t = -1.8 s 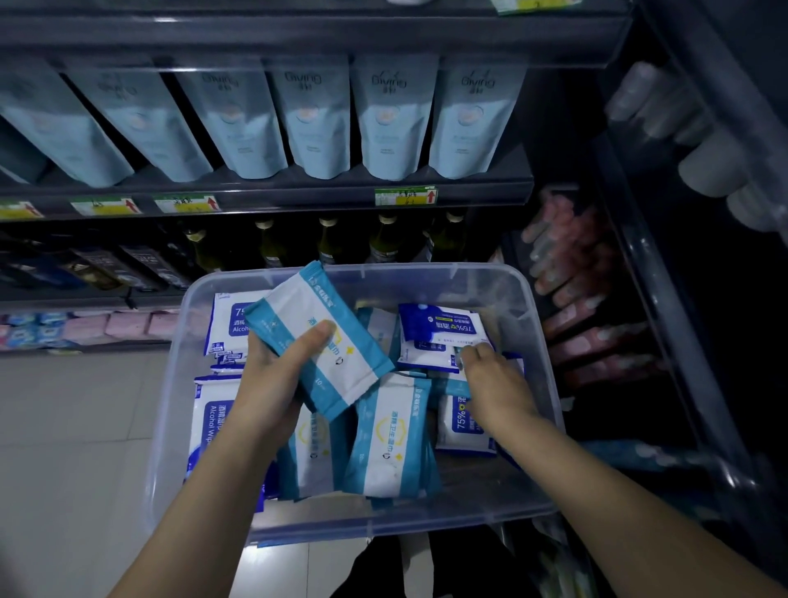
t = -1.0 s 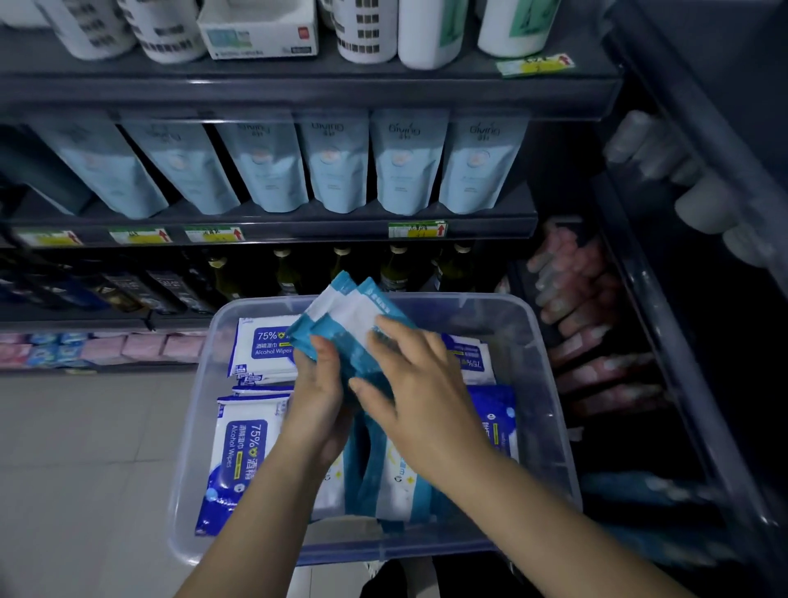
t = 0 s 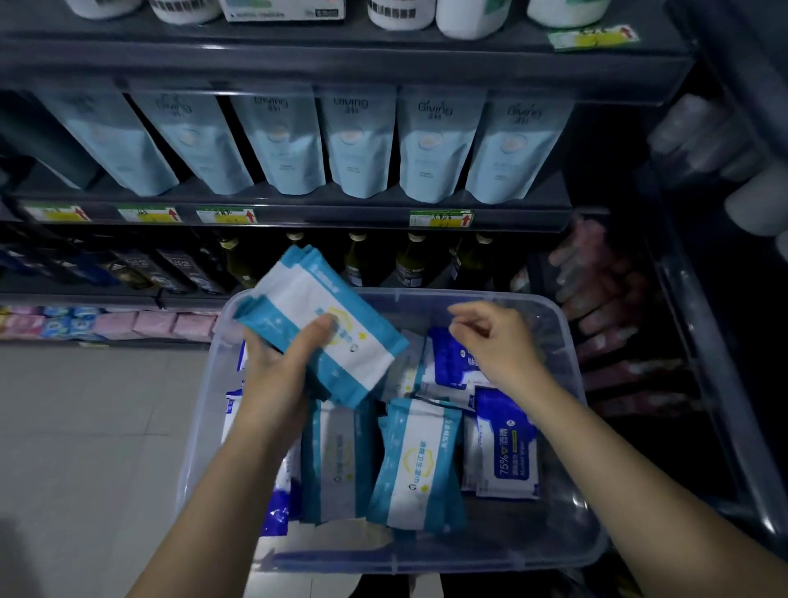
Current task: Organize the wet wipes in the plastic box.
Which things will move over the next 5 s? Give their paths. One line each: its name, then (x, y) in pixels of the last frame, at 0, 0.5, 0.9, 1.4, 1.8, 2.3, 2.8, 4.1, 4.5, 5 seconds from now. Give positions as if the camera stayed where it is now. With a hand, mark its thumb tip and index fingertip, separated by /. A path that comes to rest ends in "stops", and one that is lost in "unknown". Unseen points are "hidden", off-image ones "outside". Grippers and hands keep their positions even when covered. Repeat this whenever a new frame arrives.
stack of teal wet wipe packs: (323, 324) (277, 326) (274, 345) (310, 342) (351, 328) (367, 352) (425, 357) (552, 339) (564, 331) (576, 331)
teal wet wipe pack: (330, 327) (283, 328) (277, 347) (315, 343) hidden hidden hidden hidden hidden hidden
teal wet wipe pack: (404, 366) (396, 366) (395, 372) (419, 344) (424, 384) (431, 368) (442, 363) (564, 337) (577, 326) (588, 326)
blue alcohol wipes pack: (451, 364) (451, 364) (451, 364) (451, 364) (451, 364) (451, 364) (451, 364) (451, 364) (480, 354) (488, 347)
left hand: (333, 321)/(301, 301) (298, 318)/(258, 304) (289, 339)/(254, 321) (315, 335)/(293, 313) (364, 335)/(363, 307) (390, 347)/(384, 318) (423, 332)/(402, 305) (438, 363)/(430, 347) (475, 357)/(446, 351) (464, 356)/(446, 330)
right hand: (449, 324)/(444, 306) (411, 361)/(392, 340) (410, 360)/(391, 338) (436, 314)/(419, 307) (382, 343)/(341, 310) (408, 350)/(416, 300) (421, 337)/(435, 260) (537, 312)/(553, 281) (552, 308)/(568, 275) (564, 308)/(578, 273)

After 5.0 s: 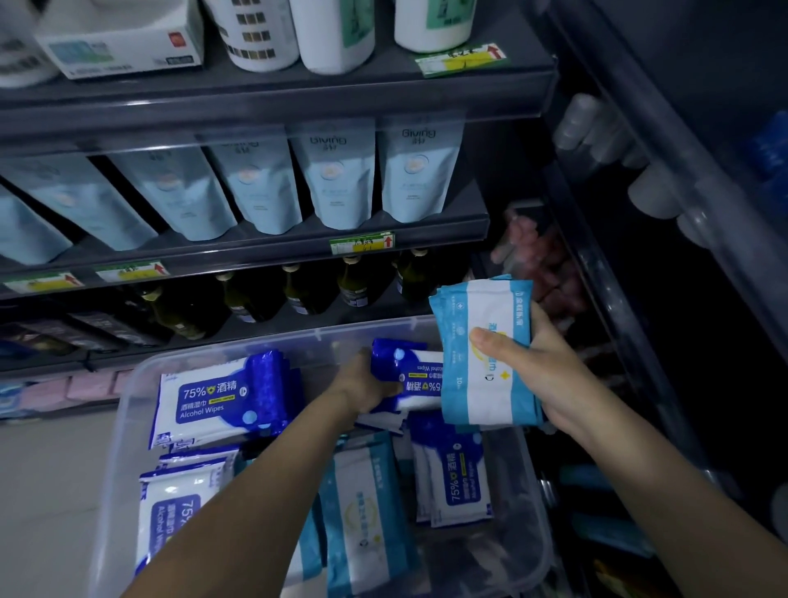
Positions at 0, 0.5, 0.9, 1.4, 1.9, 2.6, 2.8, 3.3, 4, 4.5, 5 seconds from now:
stack of teal wet wipe packs: (488, 353) (410, 475) (148, 550) (165, 480) (277, 433) (278, 459) (284, 465) outside stops
teal wet wipe pack: (490, 353) (476, 368) (385, 395) (352, 416) (363, 402) (358, 395) (359, 399) (357, 411) stops
blue alcohol wipes pack: (415, 376) (315, 347) (141, 308) (107, 345) (140, 344) (136, 363) (132, 364) (182, 334) (342, 359) (331, 407) (306, 384)
blue alcohol wipes pack: hidden (278, 394) (164, 389) (144, 422) (170, 423) (170, 444) (166, 445) (206, 420) (333, 422) (320, 457) (287, 421)
teal wet wipe pack: hidden (320, 397) (185, 351) (163, 369) (198, 369) (201, 397) (197, 401) (235, 387) (401, 401) (396, 419) (404, 406)
left hand: (401, 384)/(383, 358) (291, 355)/(264, 336) (138, 347)/(91, 317) (110, 382)/(70, 355) (134, 380)/(99, 350) (130, 399)/(100, 366) (130, 399)/(101, 366) (175, 365)/(140, 336) (325, 385)/(311, 353) (313, 422)/(303, 376) (258, 363)/(259, 348)
right hand: (472, 333)/(486, 291) (453, 353)/(465, 293) (366, 414)/(356, 311) (342, 432)/(300, 358) (345, 413)/(323, 362) (345, 380)/(328, 360) (346, 384)/(334, 365) (375, 366)/(359, 350) (422, 368)/(410, 355) (392, 411)/(399, 350) (434, 365)/(424, 347)

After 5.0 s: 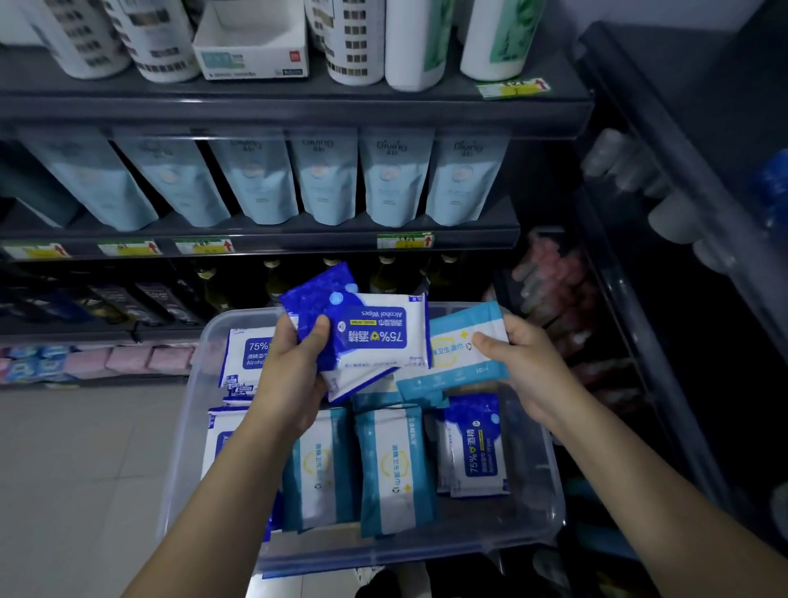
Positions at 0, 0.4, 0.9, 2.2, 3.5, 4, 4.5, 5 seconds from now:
blue alcohol wipes pack: (369, 332) (311, 311) (296, 331) (422, 297) (391, 323) (369, 343) (374, 345) (377, 332)
blue alcohol wipes pack: (345, 367) (287, 357) (273, 379) (353, 351) (347, 323) (329, 327) (335, 329) (335, 314)
teal wet wipe pack: (453, 351) (457, 343) (395, 366) (432, 374) stops
blue alcohol wipes pack: (474, 446) (474, 446) (474, 446) (474, 446) (474, 446) (474, 447) (468, 459) (472, 345)
left hand: (326, 316)/(328, 303) (253, 303)/(252, 301) (239, 325)/(239, 319) (299, 305)/(348, 296) (383, 321)/(379, 308) (372, 347)/(358, 330) (378, 347)/(364, 332) (376, 329)/(368, 309)
right hand: (471, 336)/(463, 321) (479, 334)/(476, 323) (424, 366)/(424, 351) (455, 270)/(467, 259) (406, 345)/(424, 333) (468, 406)/(462, 372) (471, 423)/(469, 419) (492, 324)/(500, 325)

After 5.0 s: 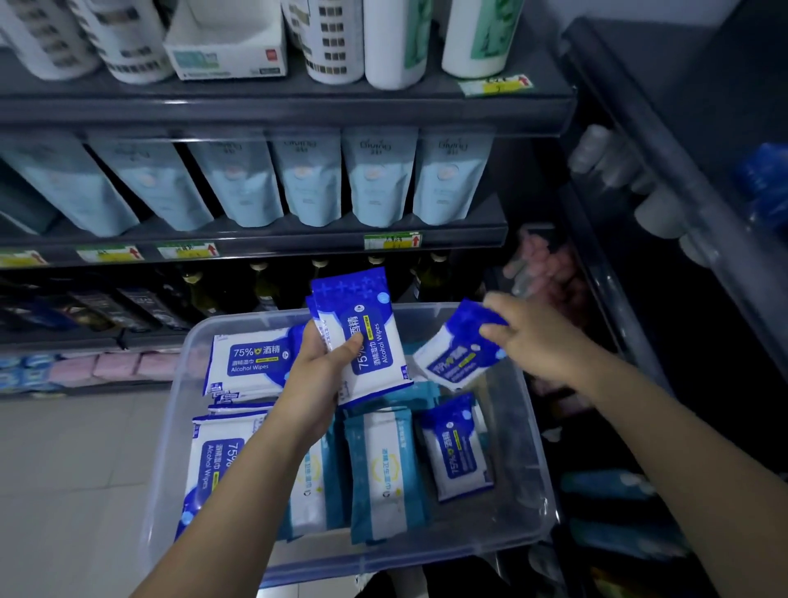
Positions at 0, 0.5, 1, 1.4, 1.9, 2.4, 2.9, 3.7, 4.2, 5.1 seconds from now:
blue alcohol wipes pack: (320, 318) (348, 328) hidden hidden hidden hidden hidden hidden hidden hidden
blue alcohol wipes pack: (461, 346) (407, 355) (377, 354) (355, 351) (362, 353) hidden hidden hidden hidden hidden
blue alcohol wipes pack: (456, 446) (456, 446) (456, 446) (455, 449) (461, 427) (430, 364) (356, 348) (350, 354) (321, 333) (246, 340)
teal wet wipe pack: hidden hidden hidden hidden hidden (454, 429) (454, 429) (437, 428) (478, 439) (389, 369)
left hand: (362, 332)/(354, 313) (370, 329)/(382, 325) (385, 349)/(368, 333) (363, 346)/(342, 334) (371, 347)/(346, 334) (404, 345)/(390, 324) (353, 346)/(326, 329) (346, 356)/(320, 333) (328, 337)/(299, 310) (254, 338)/(223, 320)
right hand: (480, 325)/(487, 326) (416, 300)/(420, 302) (436, 304)/(436, 290) (453, 423)/(448, 379) (466, 403)/(473, 410) (416, 303)/(427, 305) (455, 369)/(454, 350) (444, 431)/(448, 387) (478, 419)/(479, 396) (404, 382)/(414, 371)

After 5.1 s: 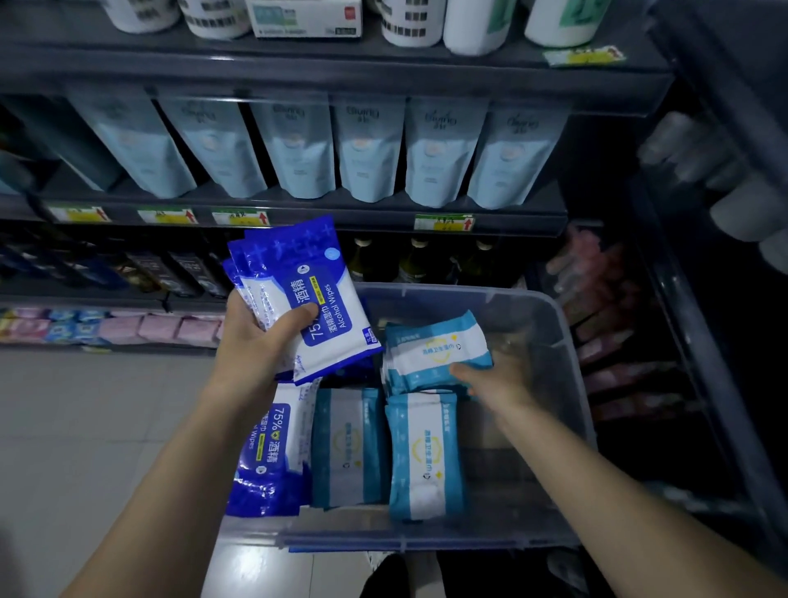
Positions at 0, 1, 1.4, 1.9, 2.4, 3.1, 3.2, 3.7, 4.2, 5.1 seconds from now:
blue alcohol wipes pack: (315, 300) (437, 342) (466, 331) (387, 324) (317, 308) (326, 291) (321, 300) (317, 305) (306, 307) (306, 306)
teal wet wipe pack: (437, 350) hidden hidden hidden (456, 345) stops
left hand: (313, 303)/(283, 282) (439, 325)/(438, 314) (422, 299)/(403, 280) (254, 336)/(252, 318) (290, 321)/(275, 294) (301, 285)/(262, 256) (296, 296)/(261, 270) (288, 313)/(264, 284) (275, 325)/(253, 291) (275, 311)/(248, 284)
right hand: (449, 366)/(459, 356) (441, 321)/(438, 306) (473, 319)/(468, 311) (386, 315)/(391, 308) (343, 322)/(344, 304) (351, 311)/(361, 298) (340, 313)/(355, 298) (334, 314)/(347, 307) (324, 321)/(341, 311) (334, 311)/(350, 290)

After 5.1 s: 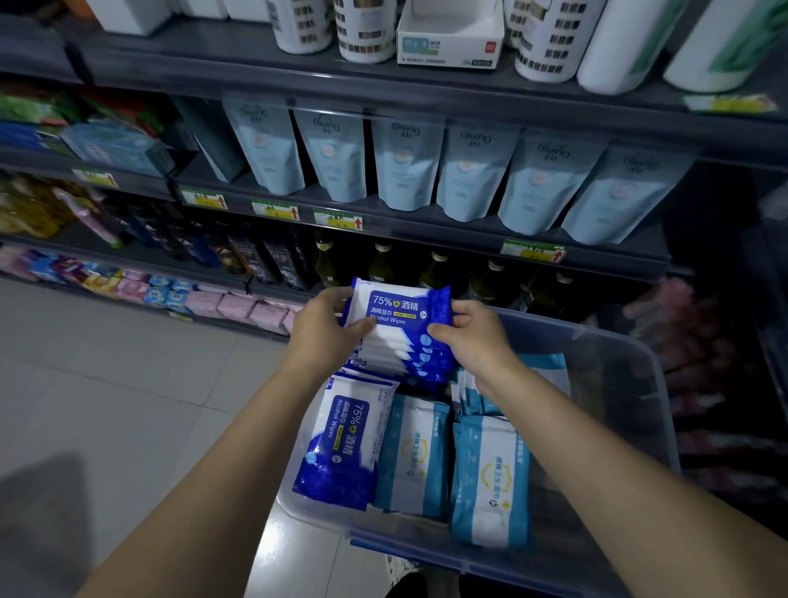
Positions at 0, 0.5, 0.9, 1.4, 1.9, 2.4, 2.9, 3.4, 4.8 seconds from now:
stack of teal wet wipe packs: (523, 390) (523, 390) (523, 390) (523, 390) (523, 390) (523, 390) (523, 390) (523, 390) (503, 390)
blue alcohol wipes pack: (399, 313) (404, 306) (375, 270) (362, 399) (354, 380) (397, 392) (340, 431) stops
teal wet wipe pack: (536, 376) (536, 376) (536, 376) (536, 376) (536, 376) (536, 376) (536, 376) (536, 376) (507, 377)
left hand: (372, 314)/(349, 285) (379, 308)/(372, 293) (346, 293)/(345, 267) (282, 390)/(278, 367) (322, 398)/(292, 359) (355, 360)/(331, 301) (298, 400)/(286, 369) (317, 421)/(308, 374) (492, 390)/(471, 373)
right hand: (424, 323)/(439, 305) (420, 313)/(426, 286) (439, 279)/(452, 272) (389, 390)/(382, 348) (403, 381)/(403, 323) (386, 372)/(372, 341) (352, 408)/(350, 391) (354, 446)/(365, 404) (520, 384)/(529, 373)

